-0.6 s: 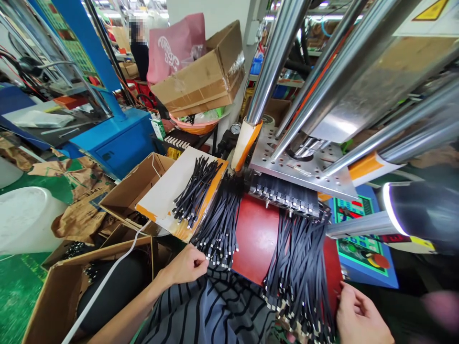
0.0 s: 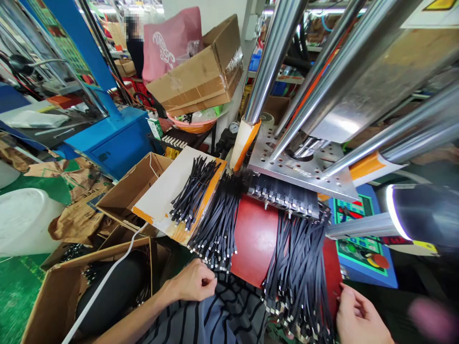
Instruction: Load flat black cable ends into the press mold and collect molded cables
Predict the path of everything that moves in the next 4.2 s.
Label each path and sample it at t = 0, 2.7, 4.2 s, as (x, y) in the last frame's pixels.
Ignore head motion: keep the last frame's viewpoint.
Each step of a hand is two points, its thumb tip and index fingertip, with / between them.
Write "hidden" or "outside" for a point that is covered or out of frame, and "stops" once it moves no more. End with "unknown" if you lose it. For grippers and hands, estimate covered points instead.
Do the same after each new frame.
left hand: (212, 283)/(200, 286) (244, 237)/(247, 210) (211, 225)/(209, 211)
right hand: (346, 291)/(346, 286) (324, 228)/(334, 208) outside

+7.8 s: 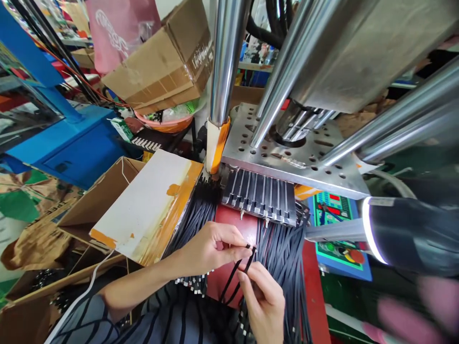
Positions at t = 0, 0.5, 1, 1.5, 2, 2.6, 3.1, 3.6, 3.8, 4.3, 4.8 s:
flat black cable: (232, 273) (233, 241) hidden hidden hidden hidden hidden hidden hidden hidden hidden
flat black cable: (243, 273) (239, 240) hidden hidden hidden hidden hidden hidden hidden hidden hidden
left hand: (256, 252)/(250, 262) (244, 186)/(243, 190) (225, 203)/(233, 197) (232, 201)/(235, 199) (233, 213)/(239, 199) (231, 220)/(237, 195) (239, 181)/(240, 174) (244, 169)/(243, 171) (220, 195)/(224, 191) (198, 262)/(202, 254) (223, 251)/(224, 252)
right hand: (239, 273)/(234, 273) (226, 264)/(233, 280) (233, 175)/(239, 186) (235, 176)/(238, 178) (237, 175)/(240, 177) (240, 201)/(238, 193) (250, 182)/(242, 173) (241, 221)/(235, 206) (215, 255)/(214, 252) (212, 258)/(210, 264) (232, 283)/(233, 295)

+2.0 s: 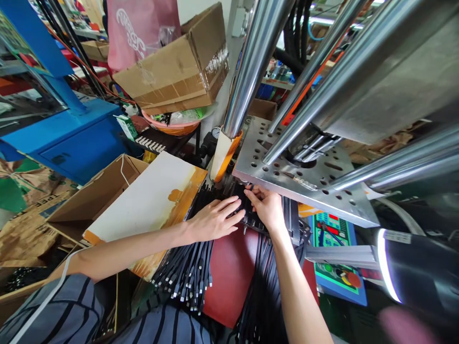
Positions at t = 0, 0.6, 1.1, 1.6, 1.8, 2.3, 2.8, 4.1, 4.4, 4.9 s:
flat black cable: hidden hidden hidden hidden hidden hidden (218, 255) (250, 310) (259, 298) (252, 289)
flat black cable: hidden hidden hidden hidden hidden hidden (227, 270) (253, 311) (263, 300) (256, 289)
left hand: (236, 226)/(244, 212) (234, 233)/(241, 208) (245, 194)/(245, 186) (250, 181)/(248, 183) (226, 207)/(230, 203) (199, 277)/(202, 268) (225, 267)/(225, 266) (250, 343)/outside (254, 312)/(257, 297) (264, 276)/(261, 282)
right hand: (244, 188)/(245, 189) (245, 215)/(243, 205) (255, 195)/(247, 185) (245, 236)/(239, 219) (214, 269)/(213, 265) (211, 271)/(208, 277) (233, 303)/(233, 315) outside/(245, 339) (249, 299)/(249, 319) (244, 298)/(243, 313)

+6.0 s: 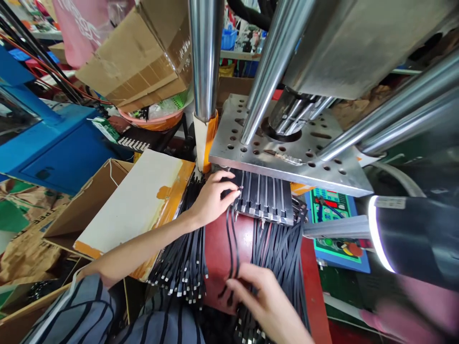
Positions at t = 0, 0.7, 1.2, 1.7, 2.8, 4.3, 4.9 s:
flat black cable: hidden hidden hidden hidden (210, 271) (236, 299) (222, 294)
flat black cable: hidden hidden hidden hidden hidden (242, 300) (227, 299)
left hand: (240, 188)/(239, 191) (233, 212)/(244, 204) (243, 225)/(248, 203) (250, 177)/(247, 173) (212, 278)/(217, 257) (270, 278)/(259, 283) (261, 262)/(254, 268)
right hand: (229, 271)/(233, 287) (244, 179)/(246, 186) (253, 185)/(252, 182) (257, 169)/(249, 163) (217, 311)/(215, 332) (242, 289)/(232, 301) (223, 278)/(225, 296)

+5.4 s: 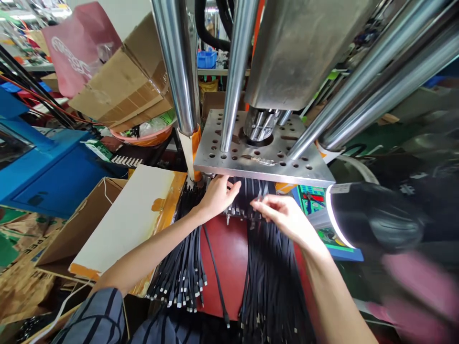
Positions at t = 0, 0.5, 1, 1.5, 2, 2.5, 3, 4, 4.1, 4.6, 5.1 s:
flat black cable: (216, 270) (216, 270) (216, 270) (216, 270) (210, 267) (217, 270) (229, 272) (231, 297) (232, 299) (249, 257) (261, 266)
flat black cable: hidden hidden hidden hidden hidden hidden (245, 286) (243, 292) (246, 292) (255, 255) (259, 268)
left hand: (239, 184)/(240, 178) (247, 224)/(253, 210) (255, 216)/(254, 194) (251, 176)/(250, 177) outside/(216, 331) (227, 289)/(231, 309) (240, 285)/(246, 301) (255, 264)/(254, 273) (254, 270)/(254, 279) (258, 197)/(255, 206) (258, 222)/(265, 213)
right hand: (253, 201)/(268, 217) (249, 186)/(251, 192) (265, 205)/(254, 193) unknown

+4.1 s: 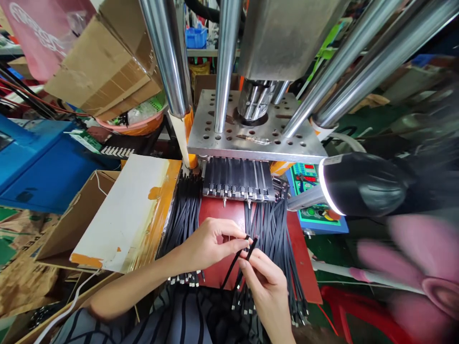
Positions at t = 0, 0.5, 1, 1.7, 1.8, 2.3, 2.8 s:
flat black cable: (231, 268) (245, 232) (249, 244) (248, 246) (248, 247) (245, 250) (243, 252)
flat black cable: (244, 264) (251, 232) (255, 243) (255, 245) (254, 246) (253, 248) (250, 249)
left hand: (251, 243)/(251, 252) (253, 177)/(250, 187) (253, 203)/(260, 193) (260, 196)/(260, 190) (260, 195)/(259, 190) (265, 209)/(265, 192) (262, 212)/(263, 190)
right hand: (240, 259)/(235, 269) (241, 263)/(249, 281) (258, 172)/(261, 182) (262, 173)/(269, 180) (261, 173)/(268, 179) (272, 179)/(268, 174) (270, 196)/(262, 189)

